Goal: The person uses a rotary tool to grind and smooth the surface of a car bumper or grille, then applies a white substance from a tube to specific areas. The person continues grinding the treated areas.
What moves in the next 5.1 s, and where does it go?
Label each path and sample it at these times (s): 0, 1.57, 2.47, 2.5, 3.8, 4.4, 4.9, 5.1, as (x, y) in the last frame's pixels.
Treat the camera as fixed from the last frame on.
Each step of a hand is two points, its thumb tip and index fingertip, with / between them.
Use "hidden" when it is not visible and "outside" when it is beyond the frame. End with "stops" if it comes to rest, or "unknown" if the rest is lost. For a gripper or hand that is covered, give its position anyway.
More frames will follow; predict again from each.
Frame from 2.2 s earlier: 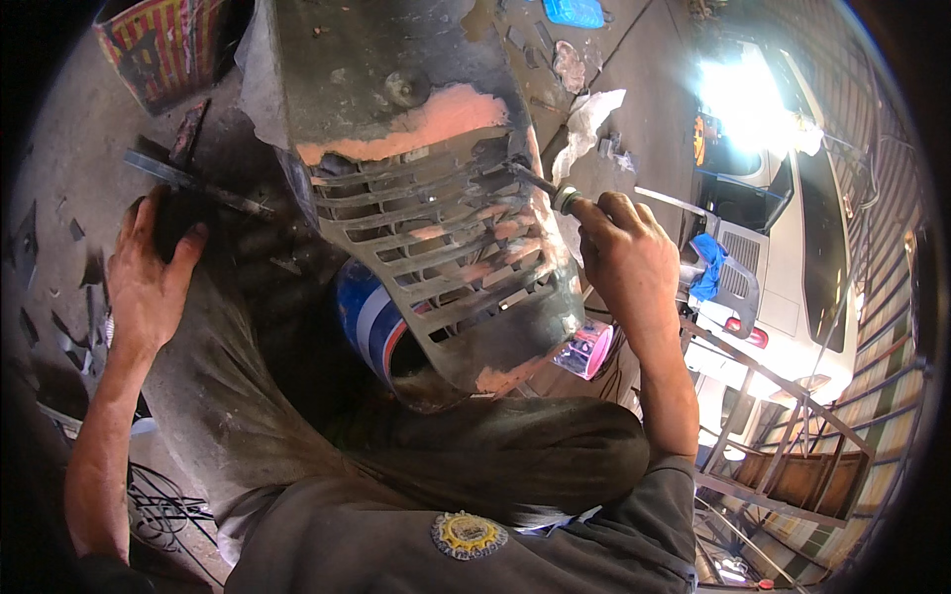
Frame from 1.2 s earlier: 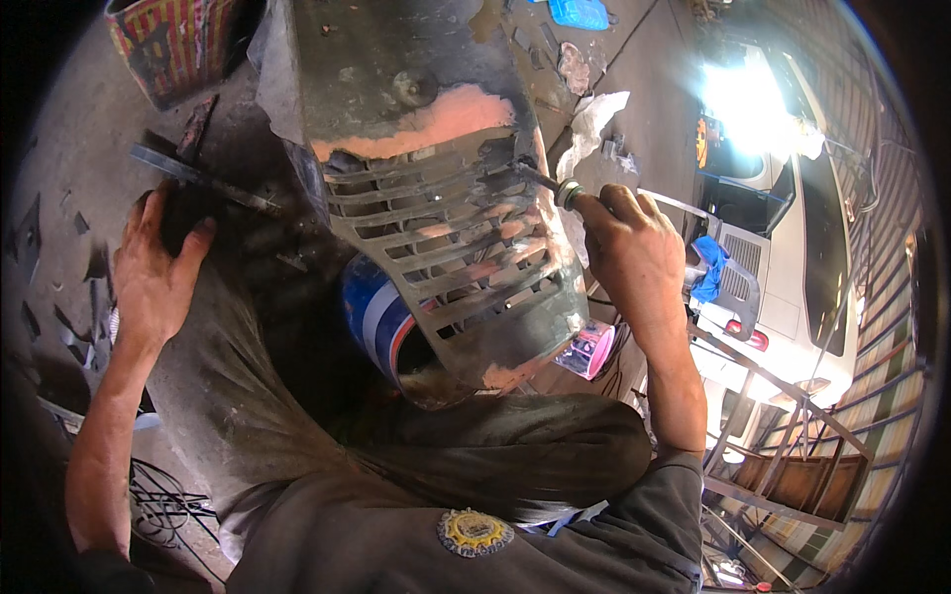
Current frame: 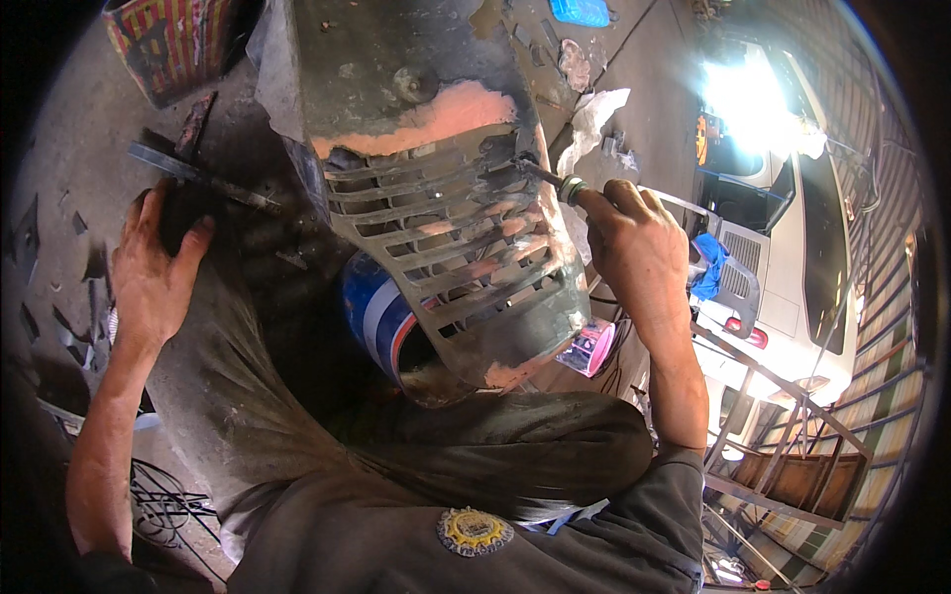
corded soldering iron: (569, 189) (567, 185) (567, 191) (568, 192) (639, 203) (593, 212) (580, 213) (586, 209)
right hand: (603, 223)/(586, 199) (601, 212)/(581, 191) (599, 220)/(582, 198) (599, 220)/(581, 199) (653, 240)/(657, 215) (605, 239)/(611, 215) (598, 234)/(599, 218) (602, 231)/(604, 213)

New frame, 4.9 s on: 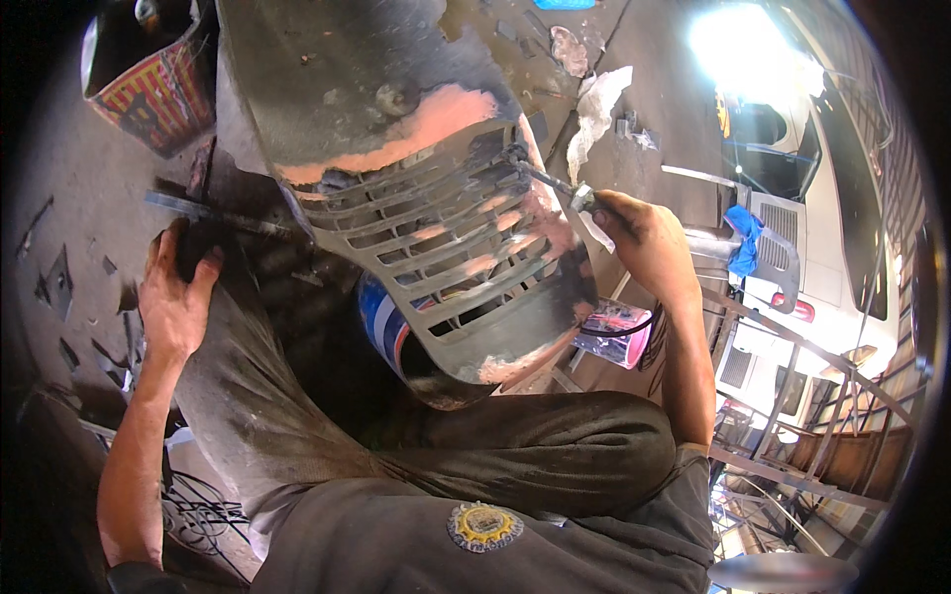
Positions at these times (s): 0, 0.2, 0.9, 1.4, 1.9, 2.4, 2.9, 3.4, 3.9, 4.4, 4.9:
corded soldering iron: (581, 198) (586, 192) (582, 186) (600, 187) (573, 174) (567, 169) (566, 168) (564, 168) (554, 172) (557, 172) (562, 168)
right hand: (601, 216)/(602, 200) (605, 213)/(606, 194) (599, 204)/(596, 191) (613, 209)/(615, 191) (614, 192)/(596, 169) (610, 184)/(592, 170) (608, 184)/(587, 167) (608, 186)/(586, 167) (593, 189)/(574, 172) (590, 189)/(576, 171) (593, 186)/(583, 169)

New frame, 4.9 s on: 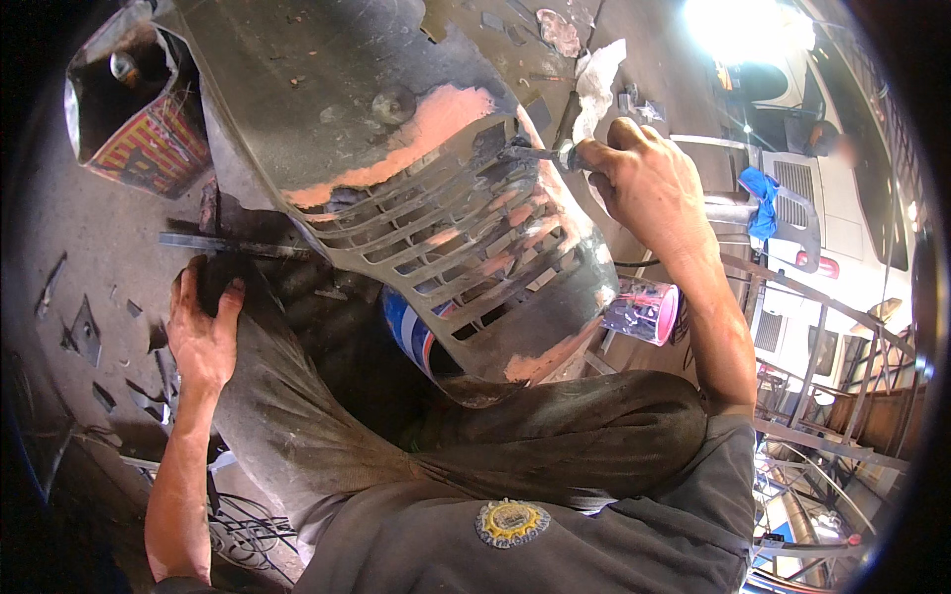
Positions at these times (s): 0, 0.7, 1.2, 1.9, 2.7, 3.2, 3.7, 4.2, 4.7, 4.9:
corded soldering iron: (568, 156) (561, 163) (552, 168) (554, 171) (555, 171) (553, 176) (554, 172) (558, 164) stops
right hand: (601, 170)/(588, 154) (598, 177)/(582, 158) (590, 182)/(571, 160) (589, 189)/(573, 165) (585, 193)/(574, 168) (582, 196)/(573, 171) (584, 194)/(582, 174) (595, 182)/(584, 173) (591, 183)/(585, 163) (593, 180)/(589, 161)

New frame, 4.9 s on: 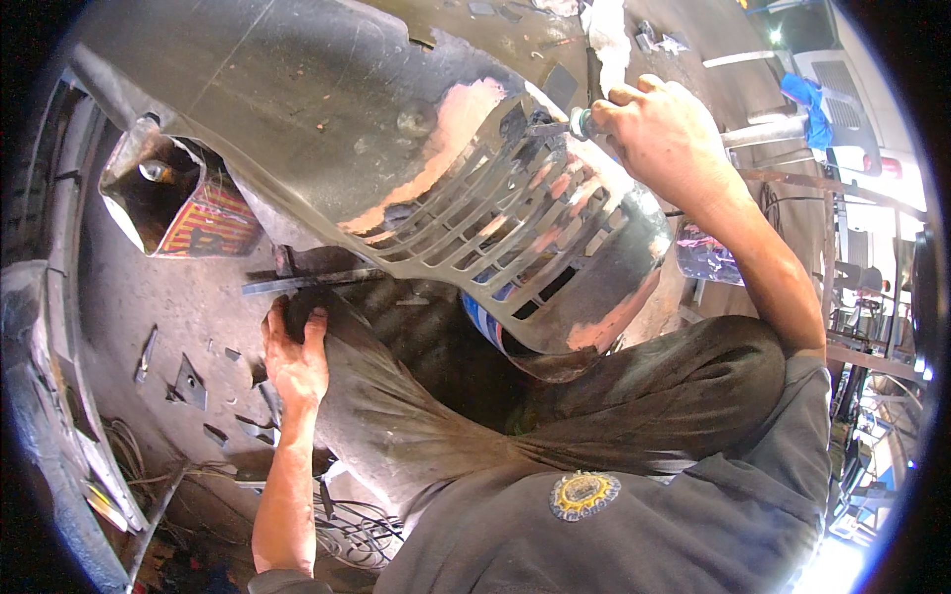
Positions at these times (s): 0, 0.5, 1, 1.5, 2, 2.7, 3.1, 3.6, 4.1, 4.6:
corded soldering iron: (581, 123) (576, 139) (590, 152) (789, 139) (801, 309) (812, 230) (772, 161) (673, 119) (715, 227) (641, 231)
left hand: (315, 312)/(282, 297) (318, 314)/(285, 299) (318, 313)/(286, 298) (319, 313)/(282, 297) (311, 302)/(270, 290) (402, 395)/(385, 375) (336, 365)/(293, 340) (464, 369)/(446, 339) (318, 351)/(288, 327) (330, 361)/(275, 335)
right hand: (617, 133)/(608, 116) (618, 146)/(610, 132) (634, 160)/(623, 139) (786, 167)/(787, 151) (789, 327)/(801, 312) (796, 264)/(806, 235) (763, 206)/(772, 167) (724, 158)/(703, 110) (710, 254)/(708, 231) (631, 244)/(630, 231)

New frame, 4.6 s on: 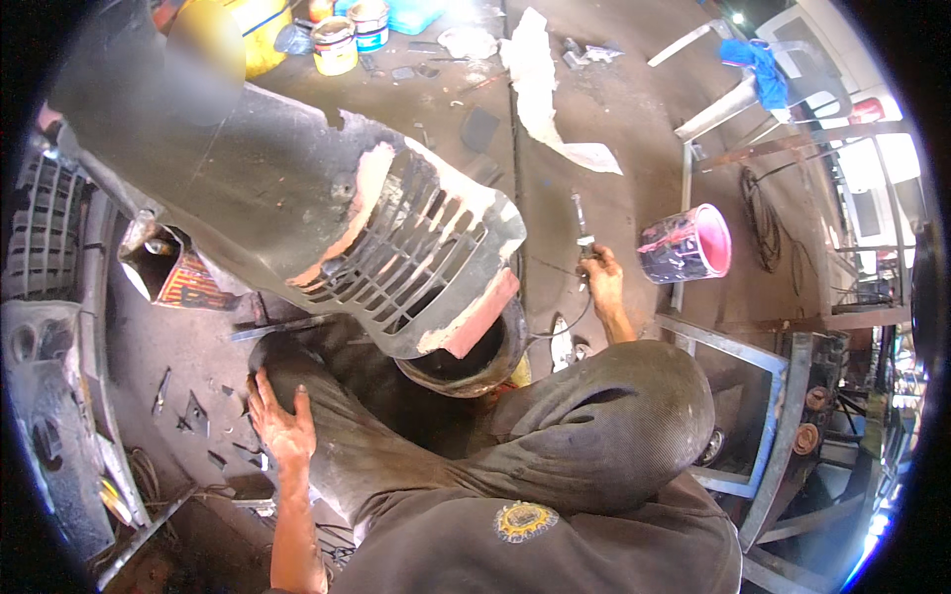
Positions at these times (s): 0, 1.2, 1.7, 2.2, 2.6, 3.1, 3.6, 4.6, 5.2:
corded soldering iron: (585, 244) (585, 211) stops
small dark plastic piece: hidden (434, 244) (492, 241) (612, 240) (605, 357) (549, 351) (477, 295) (412, 196) (410, 185)
left hand: (299, 391)/(256, 370) (270, 402)/(235, 378) (282, 397)/(240, 374) (311, 373)/(301, 352) (594, 370)/(593, 341) (554, 364)/(548, 355) (458, 292)/(464, 277) (407, 201)/(411, 196) (406, 189)/(411, 193)
right hand: (582, 260)/(583, 247) (447, 223)/(446, 221) (445, 218)/(444, 212) (608, 245)/(618, 232) (623, 373)/(624, 363) (572, 347)/(567, 330) (543, 291)/(535, 282) (538, 199)/(527, 173) (542, 186)/(532, 162)

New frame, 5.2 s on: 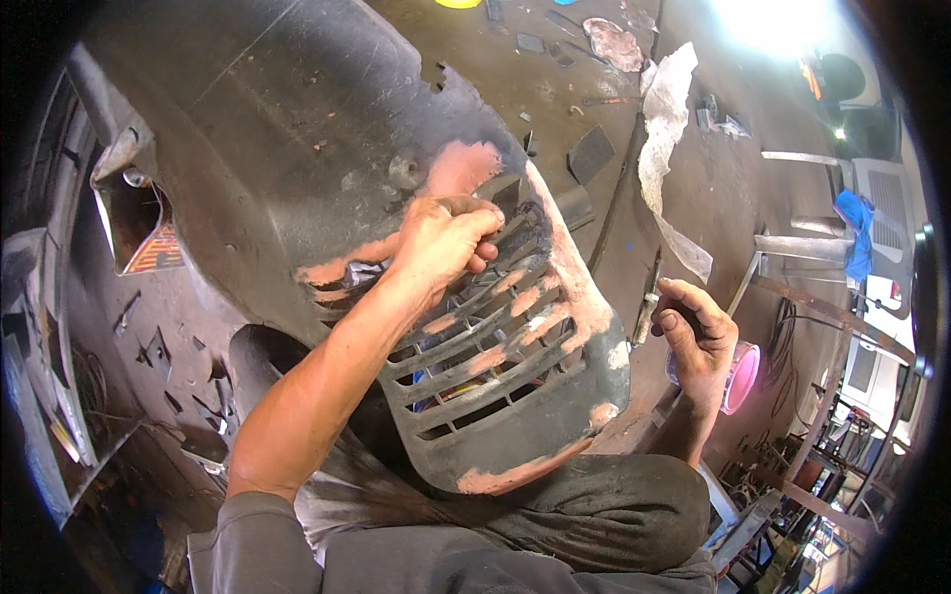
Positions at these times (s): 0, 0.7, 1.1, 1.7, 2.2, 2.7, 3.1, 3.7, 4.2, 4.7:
small dark plastic piece: (504, 218) (526, 218) (528, 213) (529, 213) (526, 212) (529, 215) (526, 217) (521, 219) (515, 220) (506, 218)
left hand: (496, 219)/(496, 222) (516, 219)/(516, 218) (521, 218)/(515, 211) (518, 213)/(512, 204) (513, 219)/(508, 195) (517, 220)/(508, 198) (516, 221)/(509, 197) (509, 218)/(497, 202) (506, 220)/(487, 192) (499, 219)/(481, 188)
right hand: (656, 318)/(660, 282) (655, 322)/(659, 287) (651, 322)/(655, 291) (653, 318)/(657, 287) (654, 318)/(657, 285) (637, 291)/(638, 263) (637, 286)/(635, 261) (681, 286)/(679, 265) (679, 325)/(673, 317) (631, 336)/(649, 328)

